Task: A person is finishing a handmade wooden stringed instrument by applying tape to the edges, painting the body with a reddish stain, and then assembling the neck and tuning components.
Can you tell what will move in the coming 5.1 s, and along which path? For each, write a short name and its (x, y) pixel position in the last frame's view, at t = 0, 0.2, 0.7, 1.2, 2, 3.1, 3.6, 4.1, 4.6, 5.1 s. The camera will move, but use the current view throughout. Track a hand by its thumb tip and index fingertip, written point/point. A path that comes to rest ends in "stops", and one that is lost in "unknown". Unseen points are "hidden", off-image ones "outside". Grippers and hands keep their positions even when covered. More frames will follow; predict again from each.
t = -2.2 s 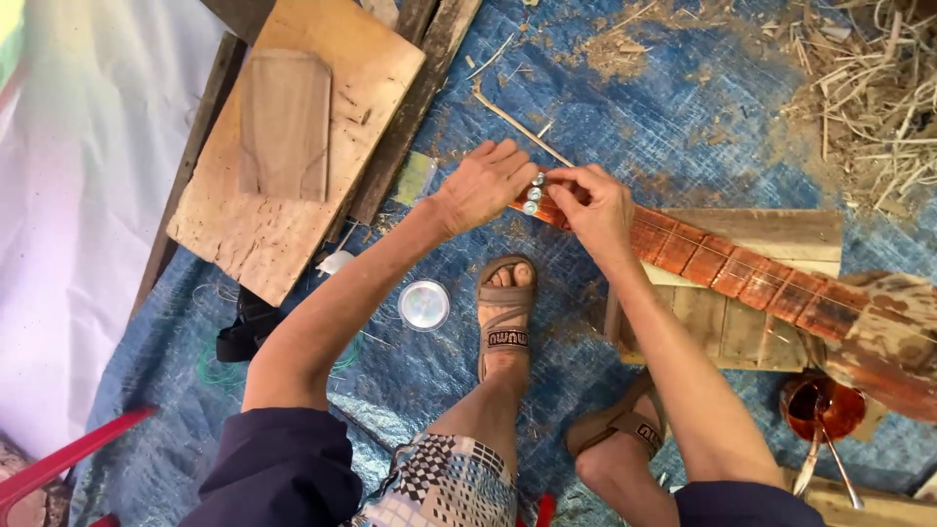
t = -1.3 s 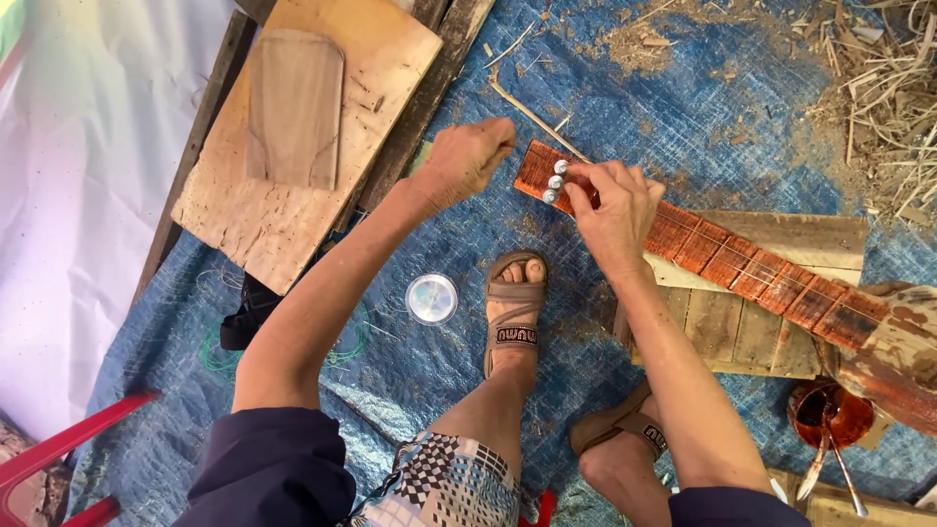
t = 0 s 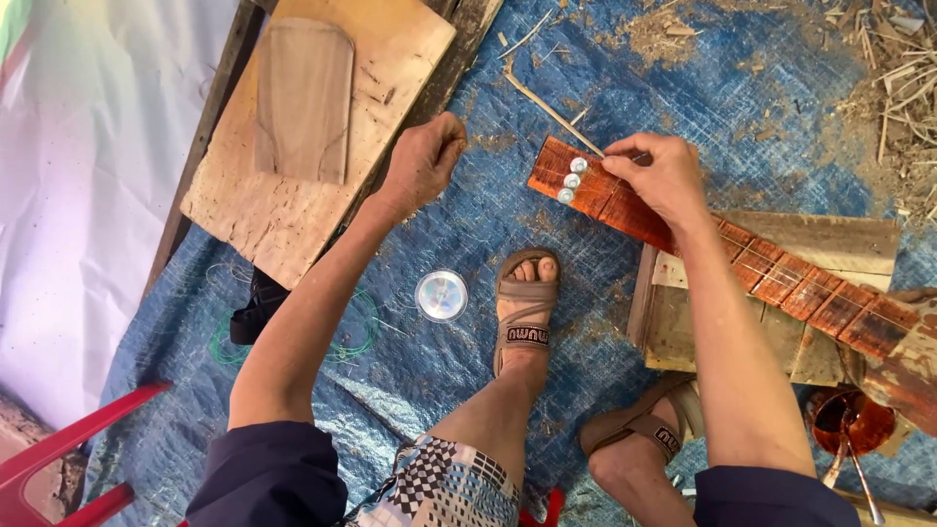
red-stained wooden stringed instrument: (776, 275) (776, 275) (776, 275) (776, 275) (776, 275) (776, 275) (791, 300) (775, 287) (804, 310) (785, 302)
thin clear nylon string: (548, 151) (547, 151) (502, 144) (534, 158) (562, 178) (610, 223) (615, 227) (662, 234) (630, 226) (614, 226)
left hand: (463, 141)/(459, 142) (461, 142)/(458, 146) (457, 147)/(455, 149) (456, 152)/(454, 152) (464, 130)/(463, 132) (449, 236)/(452, 240) (537, 208)/(533, 172) (626, 236)/(636, 233) (566, 188)/(571, 178) (534, 222)/(539, 213)
right hand: (607, 165)/(610, 155) (614, 153)/(611, 149) (524, 139)/(527, 130) (596, 110)/(590, 100) (593, 188)/(600, 192) (526, 205)/(515, 206) (527, 217)/(520, 212) (522, 240)/(519, 238) (515, 222)/(518, 216) (497, 244)/(497, 236)

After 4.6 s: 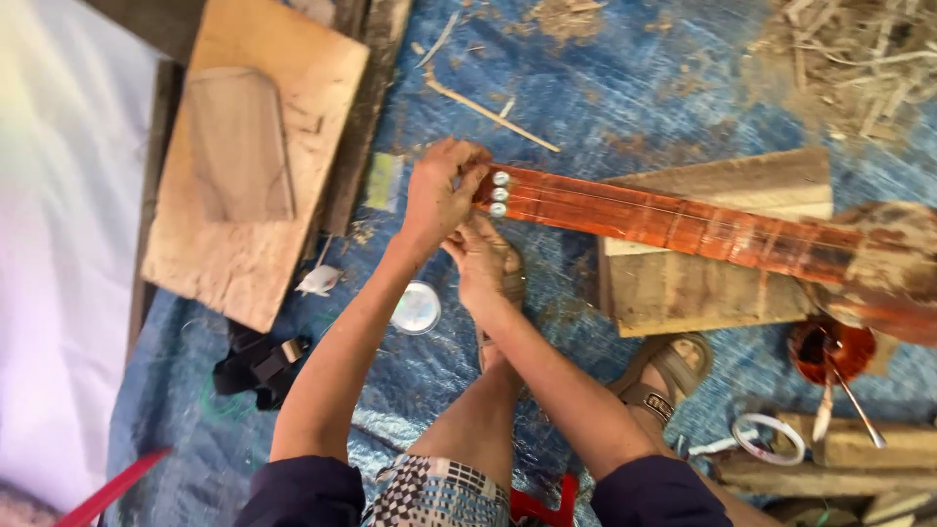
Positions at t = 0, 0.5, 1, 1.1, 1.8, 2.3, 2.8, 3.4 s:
red-stained wooden stringed instrument: (732, 239) (715, 236) (710, 230) (710, 230) (709, 229) (710, 232) (710, 232) (733, 252)
left hand: (486, 174)/(487, 162) (469, 213)/(471, 203) (481, 192)/(470, 203) (480, 193)/(469, 204) (475, 209)/(473, 206) stops
right hand: (459, 217)/(461, 210) (449, 242)/(447, 234) (446, 260)/(447, 257) (441, 252)/(456, 248) (436, 266)/(444, 268) (575, 216)/(588, 200) (577, 216)/(582, 211) (656, 270)/(666, 274)

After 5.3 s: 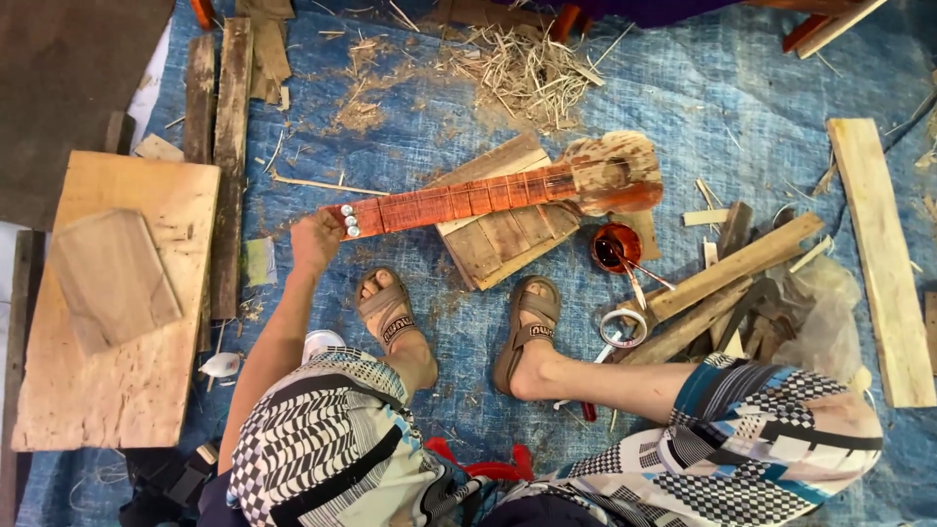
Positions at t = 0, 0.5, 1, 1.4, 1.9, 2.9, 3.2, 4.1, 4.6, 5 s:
red-stained wooden stringed instrument: (501, 193) (499, 189) (507, 190) (513, 190) (497, 179) (484, 169) stops
thin clear nylon string: hidden hidden hidden (402, 216) (393, 209) (388, 199) (389, 197) (395, 205) (391, 196) (388, 192)
left hand: (340, 232)/(338, 229) (339, 228)/(335, 223) (342, 237)/(337, 233) (350, 237)/(347, 233) (343, 231)/(352, 222) (344, 213)/(345, 220) (345, 213)/(346, 218) (356, 224)/(362, 221) (348, 212)/(348, 211) (344, 201)/(346, 200)

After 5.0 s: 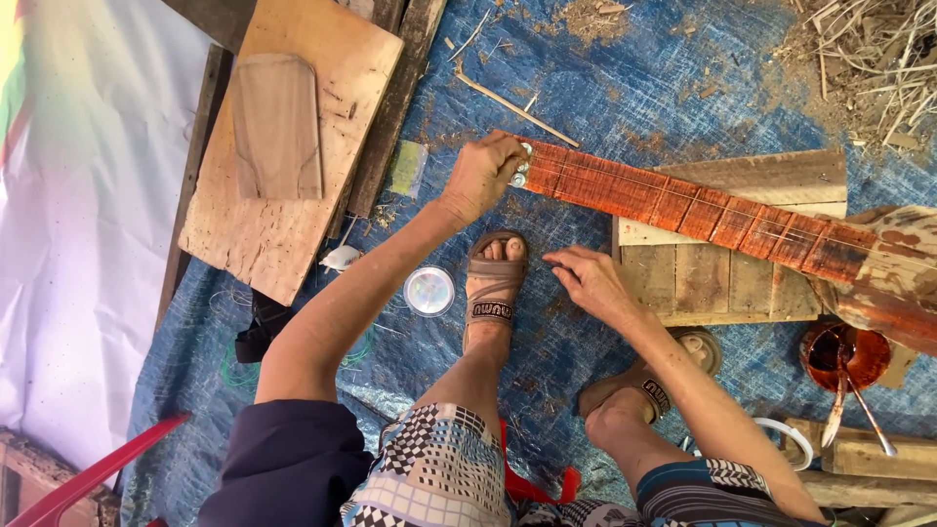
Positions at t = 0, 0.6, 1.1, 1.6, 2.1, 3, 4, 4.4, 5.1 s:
red-stained wooden stringed instrument: (744, 225) (739, 226) (736, 224) (724, 214) (727, 211) (730, 213) (730, 212) (731, 212) (728, 223)
thin clear nylon string: (581, 174) (578, 175) (576, 169) (530, 149) (531, 146) (529, 147) (532, 147) (532, 146) (562, 172)
left hand: (522, 160)/(525, 160) (515, 155)/(517, 154) (513, 151)/(513, 149) (524, 142)/(517, 142) (525, 138)/(520, 138) (510, 146)/(511, 146) (514, 147)/(517, 149) (505, 158)/(509, 162) (510, 180)/(510, 175)
right hand: (557, 271)/(544, 262) (548, 289)/(540, 278) (561, 208)/(557, 204) (529, 151)/(537, 146) (530, 148)/(537, 146) (533, 149)/(535, 145) (541, 145)/(544, 150) (541, 146)/(545, 147) (590, 188)/(579, 174)

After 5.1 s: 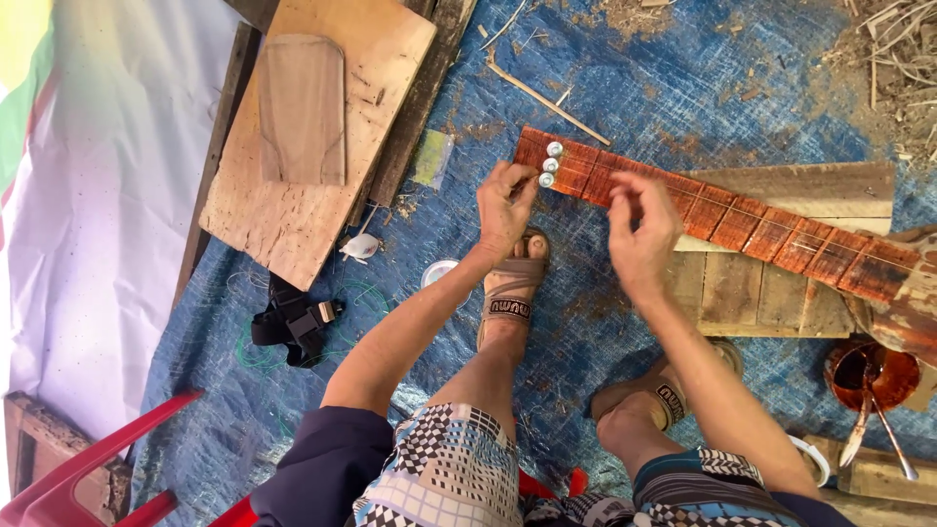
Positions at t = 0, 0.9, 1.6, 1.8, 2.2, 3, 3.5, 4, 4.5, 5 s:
left hand: (538, 179)/(538, 174) (533, 196)/(533, 196) (527, 205)/(528, 204) (526, 204)/(525, 204) (524, 201)/(521, 200) (534, 230)/(534, 228) (537, 260)/(531, 260) (532, 208)/(529, 200) (525, 203)/(525, 197) (523, 215)/(542, 200)
right hand: (623, 193)/(614, 179) (534, 234)/(528, 218) (556, 230)/(545, 226) (563, 233)/(552, 228) (561, 237)/(550, 232) (548, 231)/(544, 218) (539, 229)/(536, 227) (545, 259)/(545, 255) (547, 263)/(547, 257) (541, 271)/(541, 265)

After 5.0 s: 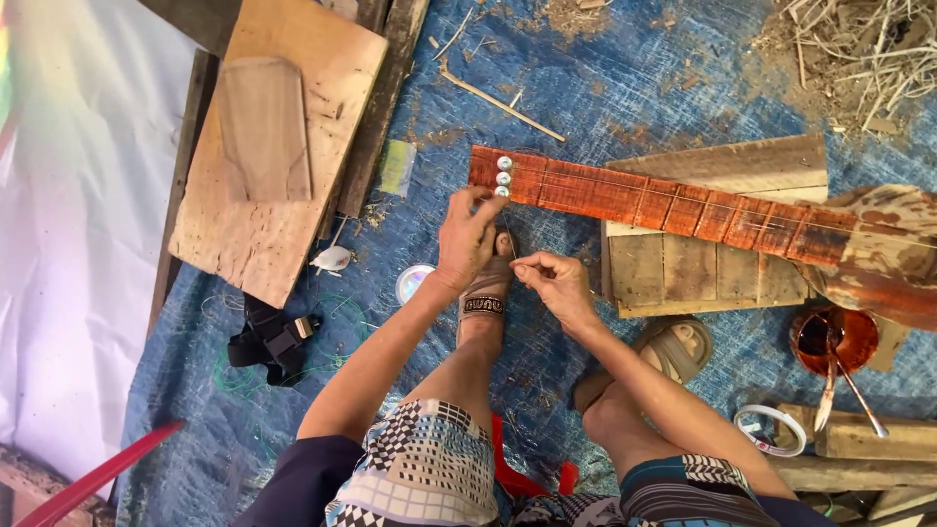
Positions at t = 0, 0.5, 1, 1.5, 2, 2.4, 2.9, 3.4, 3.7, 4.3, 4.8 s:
thin clear nylon string: (556, 181) (559, 184) (559, 183) (555, 183) (532, 179) (529, 181) (526, 180) (528, 180) (530, 180) (539, 181) (540, 179)
left hand: (491, 217)/(507, 201) (495, 202)/(496, 198) (507, 191)/(507, 189) (522, 191)/(523, 194) (529, 194)/(530, 195) stops
right hand: (513, 270)/(513, 264) (508, 257)/(506, 248) (557, 228)/(549, 222) (588, 194)/(583, 183) (544, 176)/(547, 173) (542, 178)/(546, 182) (541, 179)/(543, 183) (546, 187)/(547, 180) (546, 174)/(547, 174) (566, 167)/(559, 155) (570, 161)/(568, 158)

